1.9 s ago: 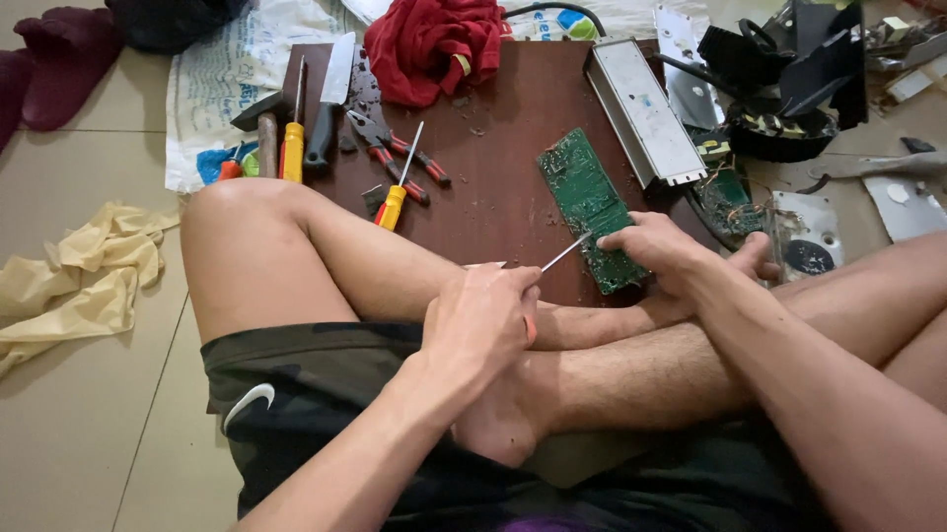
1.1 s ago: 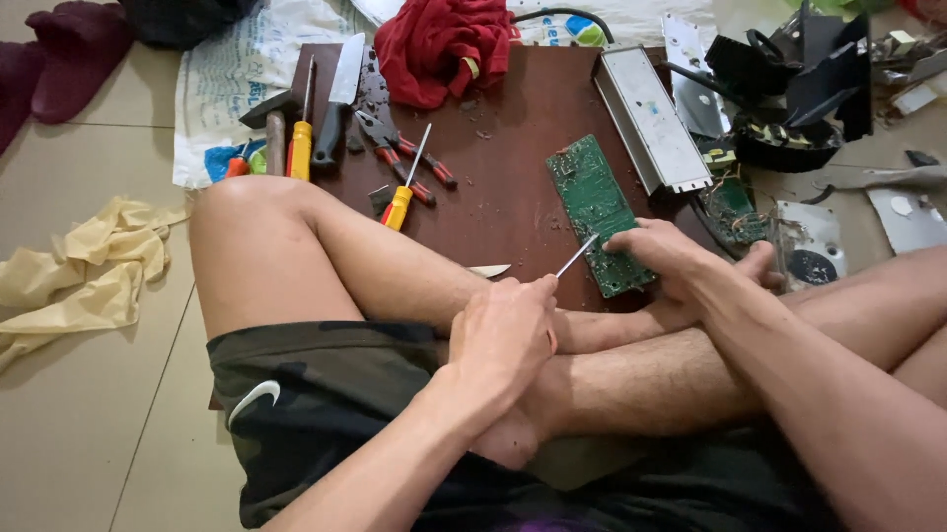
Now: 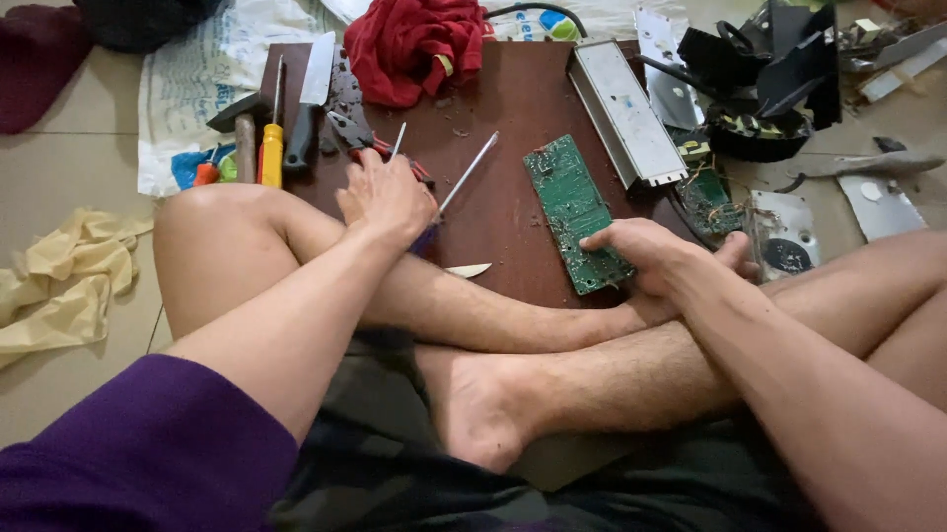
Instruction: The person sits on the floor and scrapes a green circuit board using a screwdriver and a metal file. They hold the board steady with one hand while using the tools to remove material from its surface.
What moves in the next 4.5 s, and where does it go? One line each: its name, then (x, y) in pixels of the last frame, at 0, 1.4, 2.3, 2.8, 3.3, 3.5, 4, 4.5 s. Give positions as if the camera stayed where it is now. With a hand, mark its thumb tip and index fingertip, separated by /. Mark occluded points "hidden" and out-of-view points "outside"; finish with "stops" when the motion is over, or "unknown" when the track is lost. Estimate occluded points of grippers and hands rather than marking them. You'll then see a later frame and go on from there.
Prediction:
green circuit board: (574, 213) (567, 208) (561, 211) (567, 215) (568, 218) (566, 219) (561, 223) (552, 213)
small yellow and red screwdriver: (391, 163) (510, 259) (523, 259) (503, 257) (519, 270) (524, 270) (479, 205) (399, 179)
left hand: (421, 189)/(401, 180) (503, 265)/(521, 267) (510, 260)/(535, 269) (497, 258)/(516, 254) (518, 271)/(536, 270) (521, 270)/(540, 270) (478, 211)/(493, 204) (454, 220)/(447, 216)
right hand: (584, 246)/(589, 235) (573, 244)/(572, 222) (571, 254)/(567, 238) (575, 249)/(579, 243) (594, 232)/(602, 237) (587, 238)/(594, 239) (604, 231)/(601, 225) (578, 264)/(599, 217)

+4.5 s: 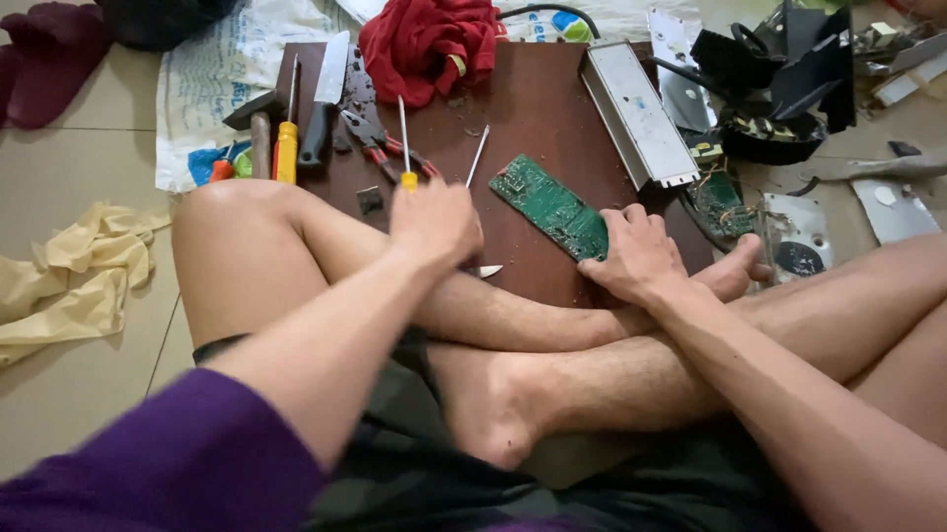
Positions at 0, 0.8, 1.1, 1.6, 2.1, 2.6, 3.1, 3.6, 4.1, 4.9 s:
green circuit board: (559, 213) (546, 219) (546, 217) (552, 209) (558, 208) (571, 234) stops
long screwdriver with purple handle: (469, 179) (529, 252) (536, 260) (546, 251) (532, 243) (481, 188) (523, 263) (459, 191) (454, 160) (454, 160)
left hand: (462, 219)/(455, 215) (519, 283)/(518, 279) (530, 293)/(538, 295) (548, 267)/(536, 268) (521, 257)/(533, 253) (472, 207)/(483, 206) (517, 275)/(536, 263) (441, 208)/(448, 211) (468, 259)/(464, 247) (477, 261)/(474, 266)
right hand: (584, 264)/(607, 217) (577, 254)/(586, 214) (574, 253)/(587, 215) (578, 253)/(587, 216) (584, 253)/(591, 216) (577, 241)/(599, 225) (582, 239)/(590, 230) stops

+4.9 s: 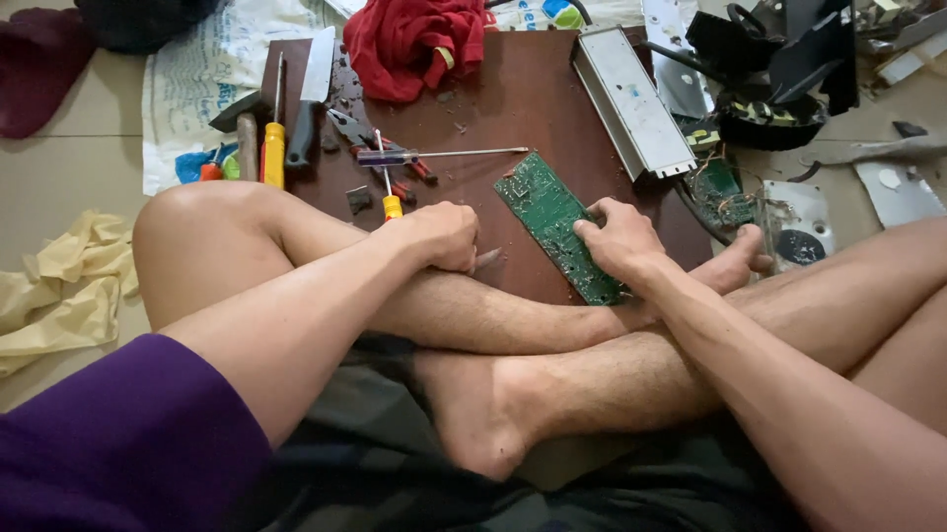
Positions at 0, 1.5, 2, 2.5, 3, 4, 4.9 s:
green circuit board: (559, 228) (561, 231) (564, 232) (565, 231) (566, 231) (568, 231) (574, 242)
wooden-handled knife-like file: (479, 260) (467, 237) (467, 239) (462, 230) (474, 188) (476, 213) (498, 187)
left hand: (469, 255)/(467, 260) (545, 215)/(526, 217) (549, 210)/(526, 217) (538, 212)/(519, 215) (538, 206)/(531, 213) (542, 211)/(538, 218) (559, 208)/(557, 206)

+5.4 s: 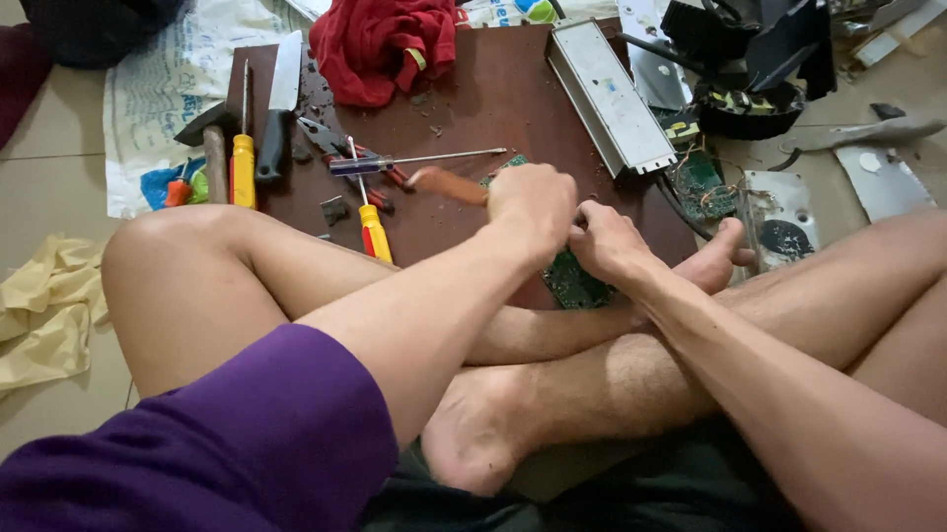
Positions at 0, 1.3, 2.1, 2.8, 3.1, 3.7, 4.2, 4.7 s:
green circuit board: (564, 257) (553, 240) (551, 236) (552, 241) (563, 269) (550, 234) (551, 245) (551, 248)
wooden-handled knife-like file: (485, 195) (461, 207) (461, 213) (470, 219) (500, 205) (460, 224) (469, 227) (467, 223)
left hand: (553, 213)/(543, 211) (532, 200)/(526, 206) (525, 205)/(525, 221) (531, 202)/(530, 221) (557, 208)/(553, 213) (522, 206)/(518, 218) (528, 203)/(527, 213) (526, 208)/(528, 220)

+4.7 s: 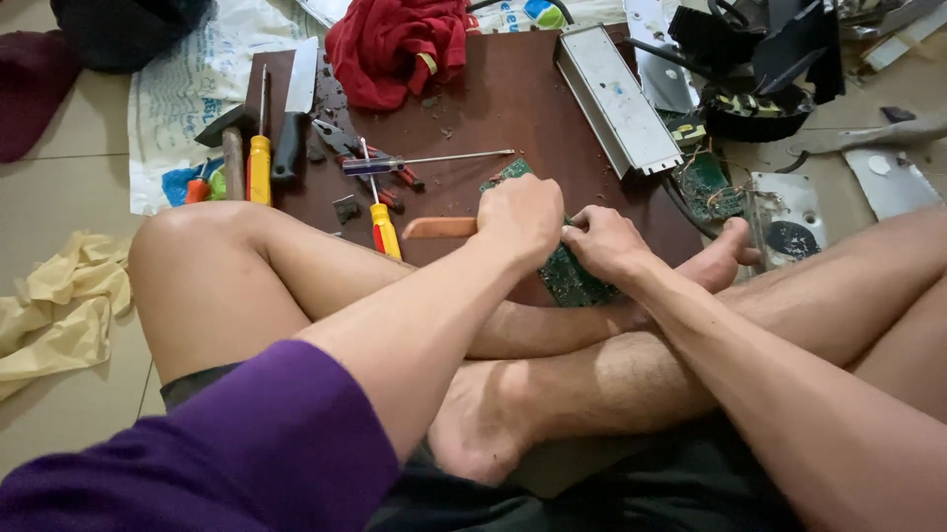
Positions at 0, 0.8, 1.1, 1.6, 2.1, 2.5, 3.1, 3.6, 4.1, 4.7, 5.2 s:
green circuit board: (559, 251) (558, 239) (559, 247) (560, 246) (557, 249) (541, 195) (539, 220) (534, 232) (526, 241) stops
wooden-handled knife-like file: (476, 226) (469, 240) (476, 218) (474, 223) (473, 215) (460, 185) (417, 246) (416, 233) (406, 208) (433, 210) (422, 213)
left hand: (534, 211)/(536, 223) (533, 212)/(528, 229) (538, 205)/(537, 222) (535, 209)/(534, 222) (543, 222)/(530, 218) (441, 199)/(437, 203) (485, 234)/(480, 238) (488, 226)/(498, 227) (477, 235)/(474, 228) (503, 241)/(498, 238) (500, 246)/(487, 241)
right hand: (564, 236)/(571, 232) (564, 232)/(575, 229) (565, 234)/(575, 229) (566, 233)/(574, 228) (563, 234)/(572, 232) (586, 220)/(577, 205) (560, 258)/(590, 210) (558, 265)/(573, 217) (541, 269)/(565, 222) (545, 267)/(566, 225) (539, 272)/(562, 225)

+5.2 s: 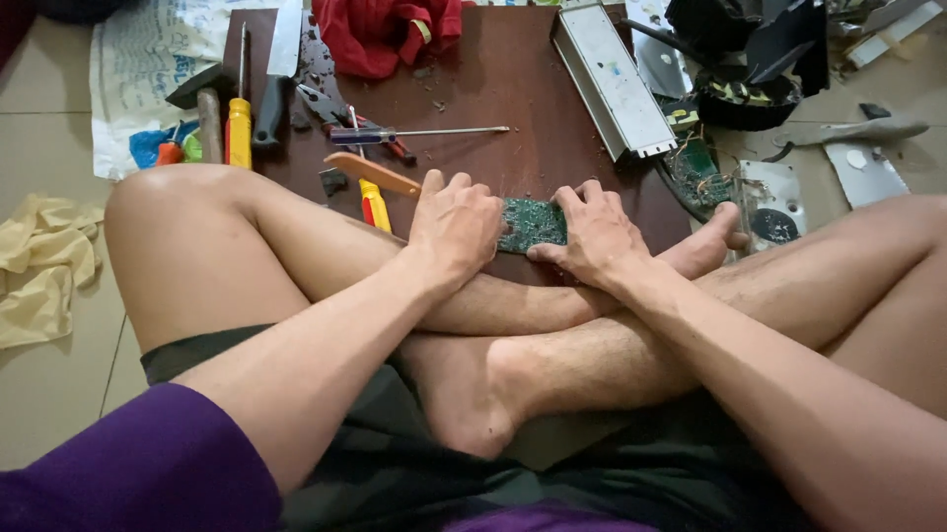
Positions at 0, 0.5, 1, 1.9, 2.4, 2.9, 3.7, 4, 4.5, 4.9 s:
wooden-handled knife-like file: (419, 189) (421, 193) (424, 198) (426, 193) (423, 191) (421, 196) (418, 187) (425, 188) (444, 168) (441, 181)
left hand: (497, 225)/(484, 220) (500, 221)/(487, 217) (505, 231)/(489, 225) (503, 220)/(491, 216) (502, 218)/(491, 213) (502, 221)/(489, 216) (489, 204)/(483, 202) (493, 206)/(492, 206) (498, 196)/(496, 200) (500, 204)/(498, 212)

